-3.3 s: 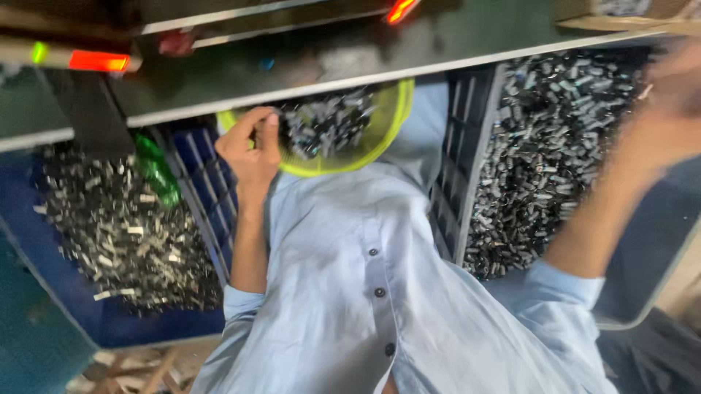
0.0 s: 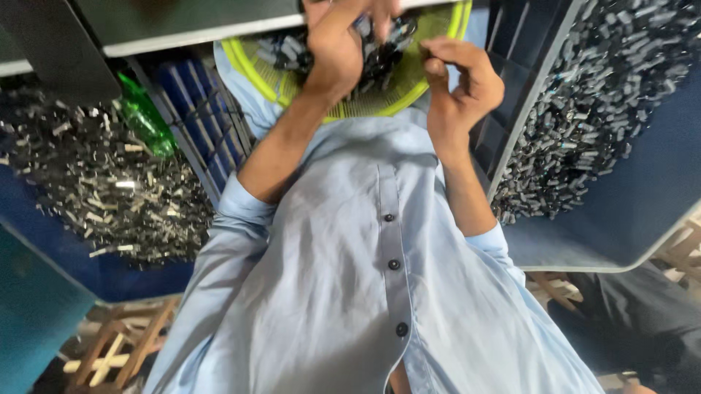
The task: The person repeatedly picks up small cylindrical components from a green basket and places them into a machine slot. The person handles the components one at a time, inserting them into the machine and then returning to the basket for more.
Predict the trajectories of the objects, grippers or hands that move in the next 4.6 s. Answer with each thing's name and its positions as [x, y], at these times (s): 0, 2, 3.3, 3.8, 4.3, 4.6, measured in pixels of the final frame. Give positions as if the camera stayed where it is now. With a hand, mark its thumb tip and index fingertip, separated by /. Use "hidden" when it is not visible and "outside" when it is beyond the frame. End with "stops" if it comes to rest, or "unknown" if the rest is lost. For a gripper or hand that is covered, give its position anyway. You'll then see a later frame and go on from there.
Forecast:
left hand: outside/[386, 11] [400, 39]/[409, 18] [219, 187]/[216, 160] [398, 48]/[395, 41] [383, 82]/[392, 72] [366, 76]/[364, 52]

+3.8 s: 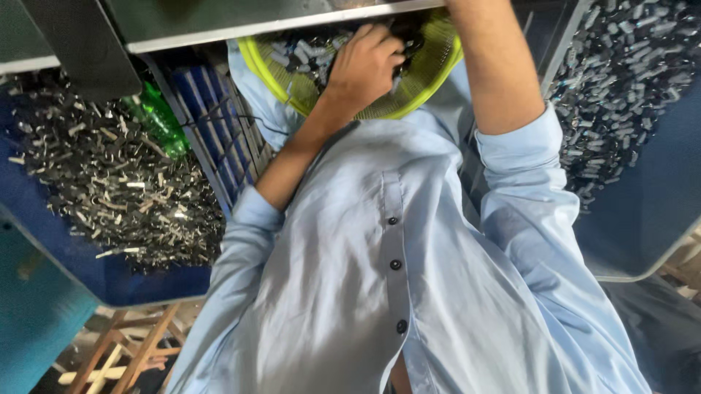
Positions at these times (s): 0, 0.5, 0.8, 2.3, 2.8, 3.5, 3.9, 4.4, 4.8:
left hand: [405, 56]/[402, 49] [390, 86]/[399, 76] [374, 77]/[373, 53] [396, 68]/[389, 62] [377, 81]/[378, 71] unknown

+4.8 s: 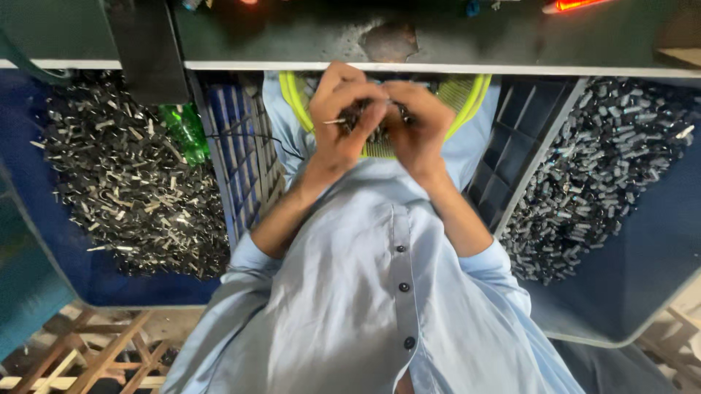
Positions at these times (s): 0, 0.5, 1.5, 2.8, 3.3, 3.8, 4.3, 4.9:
grey cylindrical component with blue end: [379, 88] [399, 94] hidden hidden hidden hidden hidden hidden
grey cylindrical component with blue end: hidden hidden hidden [430, 121] [453, 105] [438, 63] hidden hidden
grey cylindrical component with blue end: hidden hidden hidden hidden hidden [370, 28] [374, 24] [389, 96]
left hand: [384, 103]/[381, 94] [373, 130]/[384, 106] [373, 97]/[372, 99] [411, 126]/[405, 113] [386, 113]/[359, 117] [367, 33]/[343, 64] [362, 31]/[347, 45] [379, 92]/[374, 83]
right hand: [386, 108]/[386, 97] [395, 95]/[411, 81] [450, 46]/[449, 42] [435, 119]/[453, 112] [455, 101]/[461, 91] [439, 68]/[463, 55] outside [403, 98]/[400, 85]

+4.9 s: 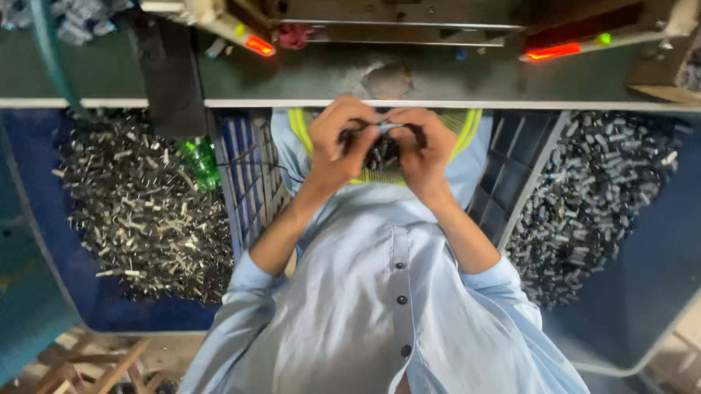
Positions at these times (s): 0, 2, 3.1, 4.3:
left hand: [377, 125]/[372, 117] [395, 142]/[391, 138] [399, 154]/[408, 137] [369, 68]/[349, 84]

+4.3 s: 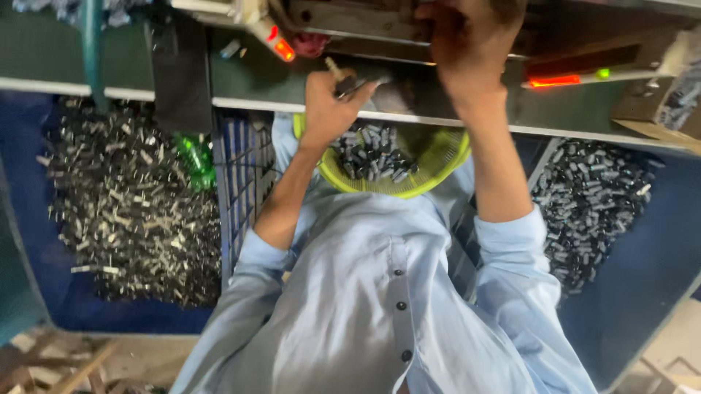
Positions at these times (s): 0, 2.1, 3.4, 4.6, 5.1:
grey cylindrical component with blue end: hidden hidden [422, 164] [435, 156] hidden
left hand: [374, 84]/[354, 97] [352, 176]/[350, 167] [401, 170]/[405, 155] [323, 213]/[334, 198] [385, 166]/[394, 160]

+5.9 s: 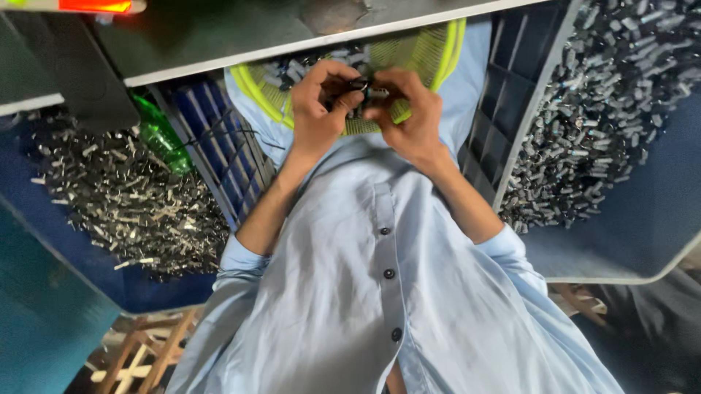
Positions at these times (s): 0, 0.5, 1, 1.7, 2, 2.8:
grey cylindrical component with blue end: [372, 93] [394, 74] [401, 73] [418, 52] outside hidden
grey cylindrical component with blue end: hidden hidden hidden [285, 24] [275, 7] [346, 59]
left hand: [362, 91]/[354, 76] [378, 77]/[361, 67] [384, 86]/[362, 85] [280, 34]/outside [280, 16]/outside [331, 79]/[315, 59]
right hand: [373, 100]/[385, 74] [391, 80]/[414, 69] [397, 76]/[418, 66] [411, 64]/[424, 33] outside [363, 58]/[353, 42]

